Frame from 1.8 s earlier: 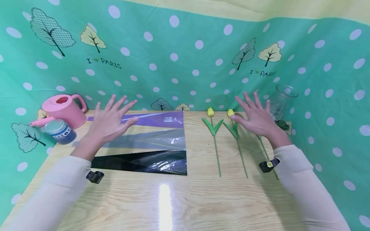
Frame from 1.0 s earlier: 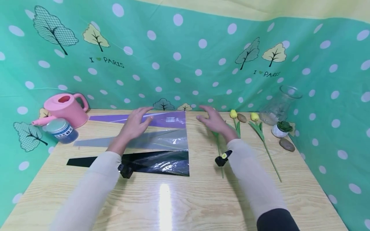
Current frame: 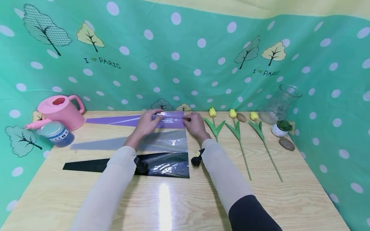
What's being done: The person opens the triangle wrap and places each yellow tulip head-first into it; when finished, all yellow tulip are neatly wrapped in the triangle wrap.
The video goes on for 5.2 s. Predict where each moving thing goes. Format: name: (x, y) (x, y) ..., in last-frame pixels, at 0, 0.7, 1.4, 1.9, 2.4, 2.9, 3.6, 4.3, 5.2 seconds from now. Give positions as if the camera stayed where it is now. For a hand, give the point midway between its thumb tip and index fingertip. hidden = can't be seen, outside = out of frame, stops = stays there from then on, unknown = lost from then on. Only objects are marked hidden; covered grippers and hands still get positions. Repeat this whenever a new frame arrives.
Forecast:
yellow tulip: (216, 137) (216, 137) (216, 137) (216, 137) (217, 137) (215, 137) (234, 127) (230, 112) (210, 116)
left hand: (160, 112) (166, 118) stops
right hand: (180, 119) (179, 117) (192, 116) (215, 137) (217, 145) (219, 145) (227, 134) (222, 114) (197, 118)

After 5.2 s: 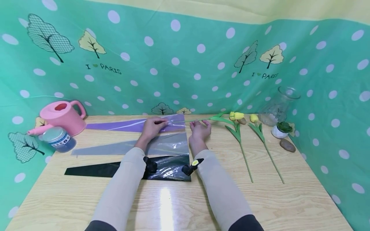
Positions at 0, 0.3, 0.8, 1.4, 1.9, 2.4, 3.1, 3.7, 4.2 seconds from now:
yellow tulip: (210, 119) (208, 119) (206, 125) (205, 125) (205, 125) (205, 125) (202, 124) (188, 124) (176, 126)
right hand: (197, 120) (194, 121) (192, 121) (213, 111) (223, 118) (222, 122) (218, 124) (205, 122) (191, 124)

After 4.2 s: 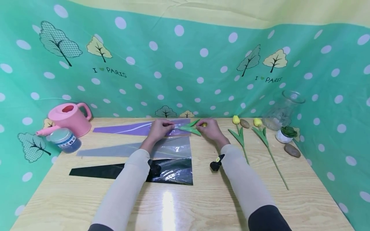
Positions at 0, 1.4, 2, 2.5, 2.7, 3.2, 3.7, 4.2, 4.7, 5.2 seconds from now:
yellow tulip: (179, 128) (174, 128) (166, 129) (162, 128) (160, 128) (158, 127) stops
left hand: (172, 126) (172, 125) (171, 124) (173, 124) (174, 123) (174, 123) (173, 123) (172, 122) (172, 122) (173, 137)
right hand: (194, 127) (202, 126) (190, 126) (186, 126) (184, 125) (192, 125) (187, 140) (184, 147) (186, 147) (186, 145)

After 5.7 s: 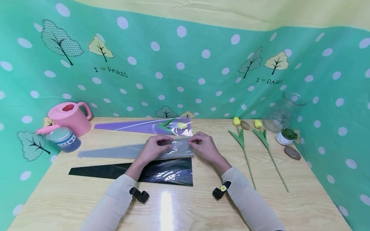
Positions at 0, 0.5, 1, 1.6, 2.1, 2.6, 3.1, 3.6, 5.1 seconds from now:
yellow tulip: (243, 146) (243, 146) (243, 146) (243, 146) (242, 147) (245, 141) (257, 137) (246, 136) (212, 145)
right hand: (186, 144) (185, 141) (207, 139) (248, 151) (247, 155) (250, 149) (250, 144) (238, 139) (218, 132)

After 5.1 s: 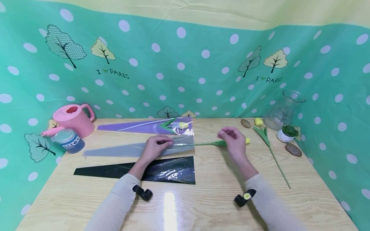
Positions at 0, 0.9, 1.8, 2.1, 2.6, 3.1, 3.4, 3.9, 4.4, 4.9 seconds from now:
yellow tulip: (213, 144) (212, 144) (196, 146) (186, 146) (179, 146) (178, 146) (178, 146) (175, 147) (164, 147) (158, 147)
right hand: (219, 131) (234, 140) (218, 144) (207, 144) (198, 146) (208, 141) (212, 142) (207, 144) (194, 144) (188, 145)

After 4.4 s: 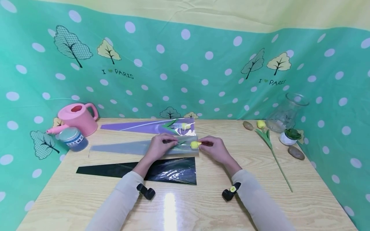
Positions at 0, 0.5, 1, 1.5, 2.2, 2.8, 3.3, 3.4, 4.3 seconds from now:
yellow tulip: (166, 147) (161, 147) stops
left hand: (175, 142) (175, 141) (175, 142) (174, 142) (173, 142) (178, 162) stops
right hand: (196, 145) (190, 146) (200, 153) (191, 169) (192, 169) (192, 165) (190, 162) (190, 161) (272, 147)

